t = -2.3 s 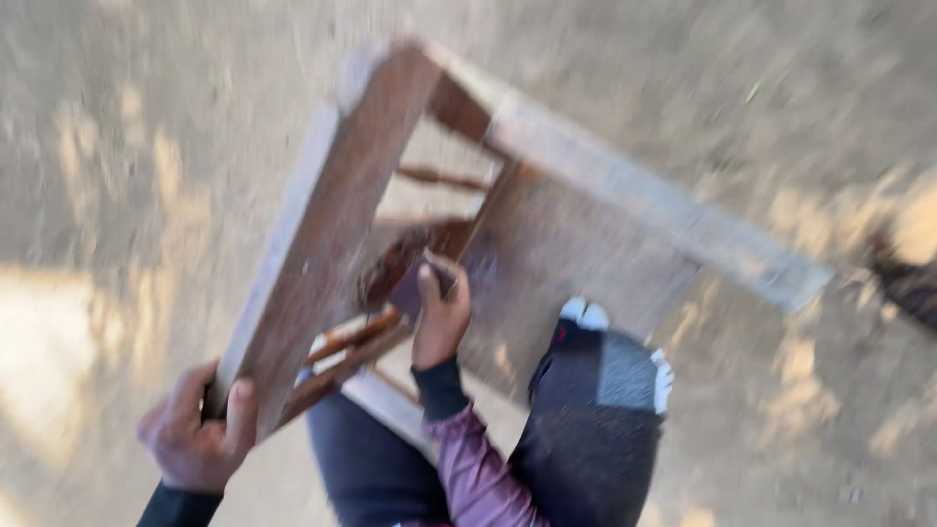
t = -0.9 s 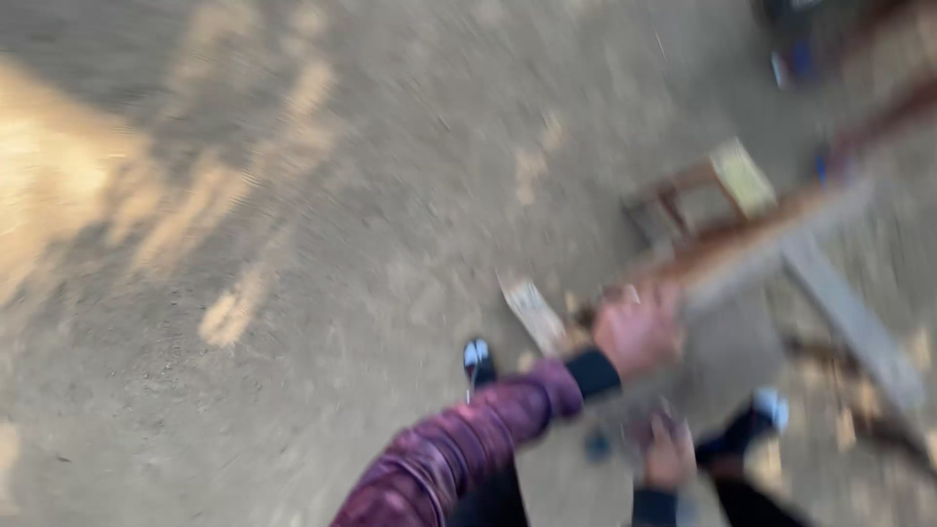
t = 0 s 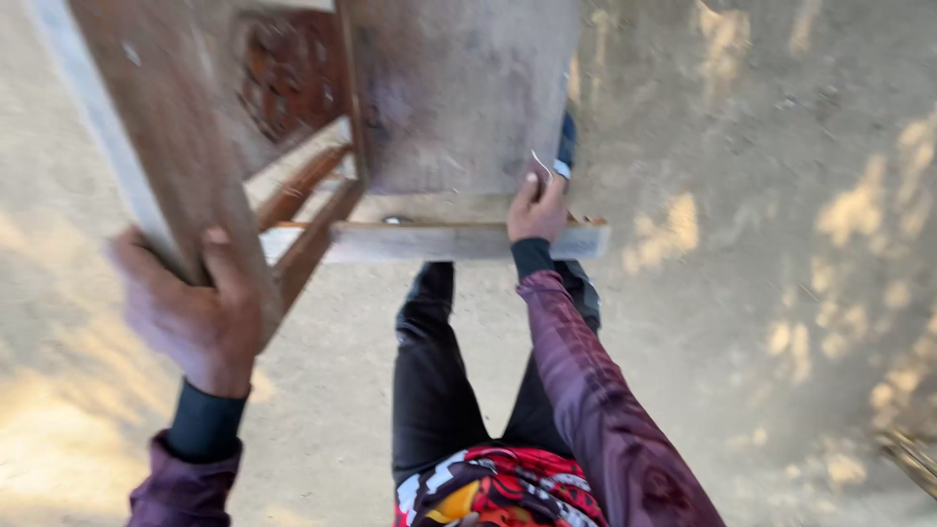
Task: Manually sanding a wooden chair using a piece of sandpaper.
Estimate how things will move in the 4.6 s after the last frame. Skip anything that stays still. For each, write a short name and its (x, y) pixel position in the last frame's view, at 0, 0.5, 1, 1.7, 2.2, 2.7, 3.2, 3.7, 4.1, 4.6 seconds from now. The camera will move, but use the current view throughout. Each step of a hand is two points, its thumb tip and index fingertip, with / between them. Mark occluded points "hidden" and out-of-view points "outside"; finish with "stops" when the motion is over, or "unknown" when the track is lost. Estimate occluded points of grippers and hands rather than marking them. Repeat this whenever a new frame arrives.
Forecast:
carved wooden armchair: (373, 95) (378, 56) (378, 59) (378, 78) (413, 85) (390, 63) (385, 59) (398, 61) (388, 58) (383, 44)
folded brown sandpaper: (537, 176) (520, 167) (517, 171) (473, 156) (293, 138) (263, 124) (264, 127) (282, 137) (297, 88) (262, 59)
left hand: (197, 221)/(162, 230) (178, 141)/(153, 171) (185, 149)/(156, 169) (132, 42)/(62, 3) (143, 51)/(103, 11) (155, 52)/(101, 8) (150, 58)/(98, 10) (155, 54)/(116, 8) (145, 65)/(36, 1) (159, 49)/(112, 4)
right hand: (530, 179)/(540, 170) (517, 171)/(527, 172) (514, 176)/(525, 175) (474, 164)/(469, 137) (293, 150)/(282, 113) (264, 141)/(255, 104) (267, 133)/(259, 99) (277, 150)/(268, 106) (297, 99)/(284, 67) (270, 82)/(263, 41)

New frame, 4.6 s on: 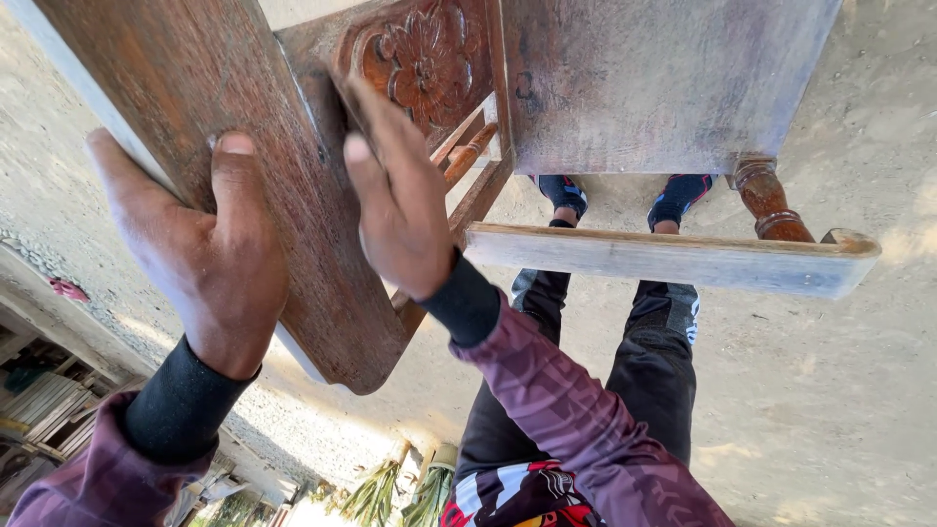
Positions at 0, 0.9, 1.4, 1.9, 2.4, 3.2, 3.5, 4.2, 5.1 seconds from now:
carved wooden armchair: (508, 66) (527, 35) (531, 30) (544, 10) (549, 9) (535, 17) (533, 8) (541, 10) (533, 11)
folded brown sandpaper: (354, 111) (347, 41) (343, 70) (352, 75) (351, 70) (358, 39) (359, 41) (356, 90) (350, 89)
left hand: (224, 146)/(168, 108) (235, 144)/(101, 128) (221, 140)/(151, 123) (223, 134)/(179, 127) (225, 135)/(169, 113) (228, 135)/(185, 121) (222, 133)/(178, 118) (223, 129)/(177, 111) (221, 132)/(181, 124)
right hand: (357, 149)/(362, 78) (344, 105)/(366, 32) (343, 103)/(366, 38) (352, 96)/(362, 32) (349, 92)/(357, 25) (350, 74)/(359, 19) (357, 70)/(357, 27) (361, 107)/(367, 68) (362, 112)/(367, 75)

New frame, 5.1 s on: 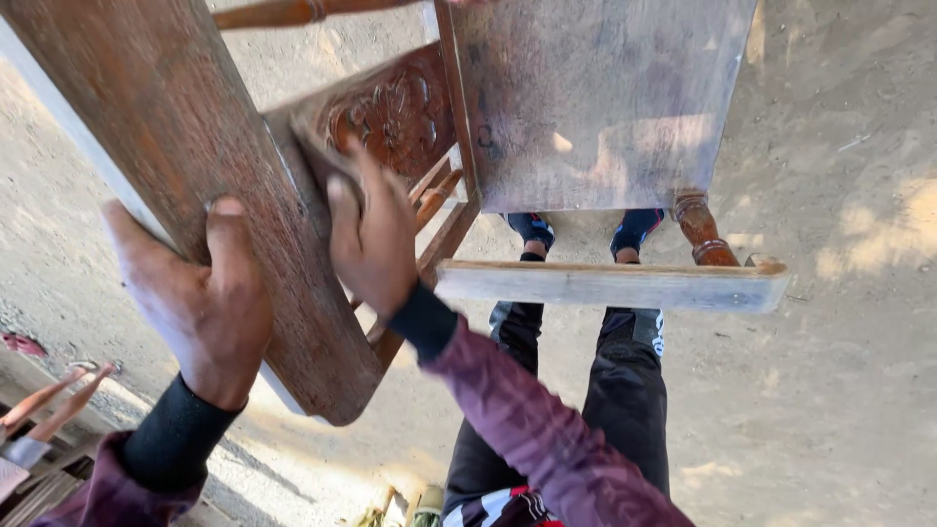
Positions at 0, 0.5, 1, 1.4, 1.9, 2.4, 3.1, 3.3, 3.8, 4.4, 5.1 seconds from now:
carved wooden armchair: (468, 105) (464, 103) (452, 121) (452, 110) (450, 123) (428, 123) (411, 128) (412, 120) (424, 87) (409, 100) (404, 106)
folded brown sandpaper: (325, 164) (326, 172) (327, 124) (332, 200) (341, 117) (441, 169) (333, 206) (327, 167) (318, 177) (325, 148) (324, 203)
left hand: (219, 209)/(187, 205) (219, 209)/(177, 197) (218, 210)/(174, 194) (217, 207)/(183, 203) (227, 212)/(184, 209) (233, 223)/(180, 223) (229, 229)/(177, 215) (230, 222)/(179, 221) stops
right hand: (336, 182)/(339, 151) (332, 182)/(332, 159) (331, 151)/(328, 137) (334, 209)/(331, 185) (346, 137)/(346, 116) (439, 184)/(455, 162) (332, 225)/(332, 173) (321, 199)/(328, 146) (317, 196)/(323, 154) (319, 181)/(318, 146) (323, 204)/(324, 169)

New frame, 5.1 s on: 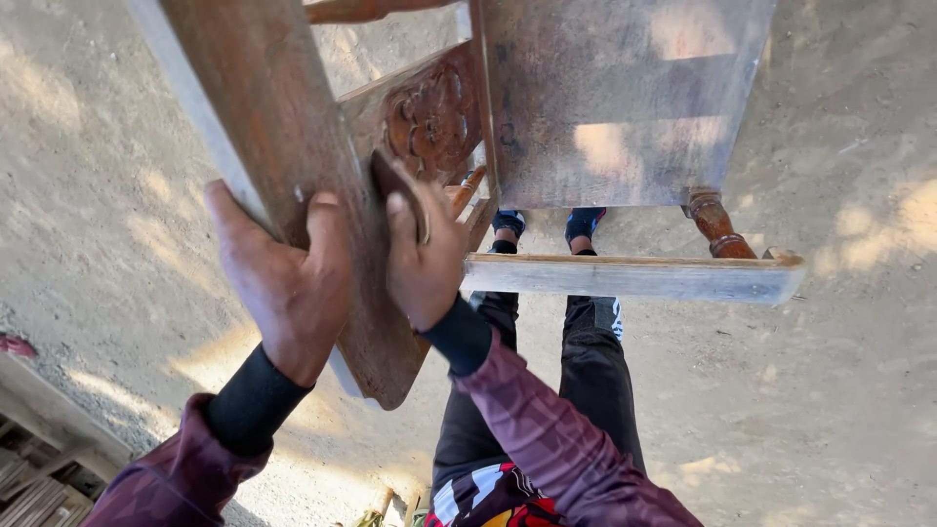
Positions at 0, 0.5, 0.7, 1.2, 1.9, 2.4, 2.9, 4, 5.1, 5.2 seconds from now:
carved wooden armchair: (493, 100) (503, 112) (505, 115) (498, 119) (339, 220) (344, 200) (369, 196) (489, 116) (487, 97) (487, 100)
folded brown sandpaper: (398, 190) (412, 197) (425, 233) (416, 205) (374, 271) (395, 275) (403, 248) (399, 141) (397, 100) (398, 124)
left hand: (324, 198)/(278, 184) (323, 198)/(279, 189) (323, 199)/(281, 189) (321, 198)/(282, 197) (290, 245)/(265, 228) (309, 238)/(284, 210) (313, 236)/(279, 210) (330, 214)/(277, 200) (323, 210)/(276, 210) (321, 212)/(275, 206)
right hand: (400, 191)/(399, 159) (413, 211)/(407, 188) (423, 240)/(415, 220) (401, 211)/(402, 180) (319, 263)/(315, 232) (332, 263)/(332, 241) (338, 252)/(340, 234) (383, 156)/(387, 128) (387, 133)/(387, 108) (385, 133)/(382, 109)

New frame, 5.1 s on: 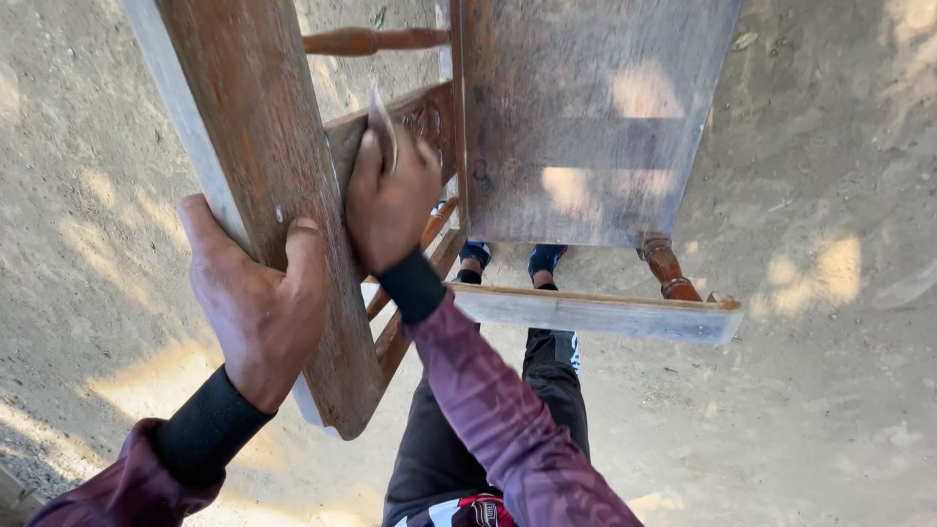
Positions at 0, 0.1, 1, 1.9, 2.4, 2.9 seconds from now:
carved wooden armchair: (470, 132) (470, 134) (483, 131) (456, 113) (477, 115) (469, 167)
folded brown sandpaper: (381, 126) (380, 149) (383, 197) (632, 190) (504, 204) (581, 261)
left hand: (301, 225)/(252, 222) (298, 227)/(251, 218) (302, 226)/(260, 209) (308, 228)/(269, 209) (311, 234)/(263, 210) (304, 218)/(263, 221)
right hand: (368, 156)/(369, 133) (367, 156)/(364, 134) (371, 198)/(376, 162) (631, 188)/(635, 162) (503, 210)/(506, 185) (589, 263)/(594, 258)

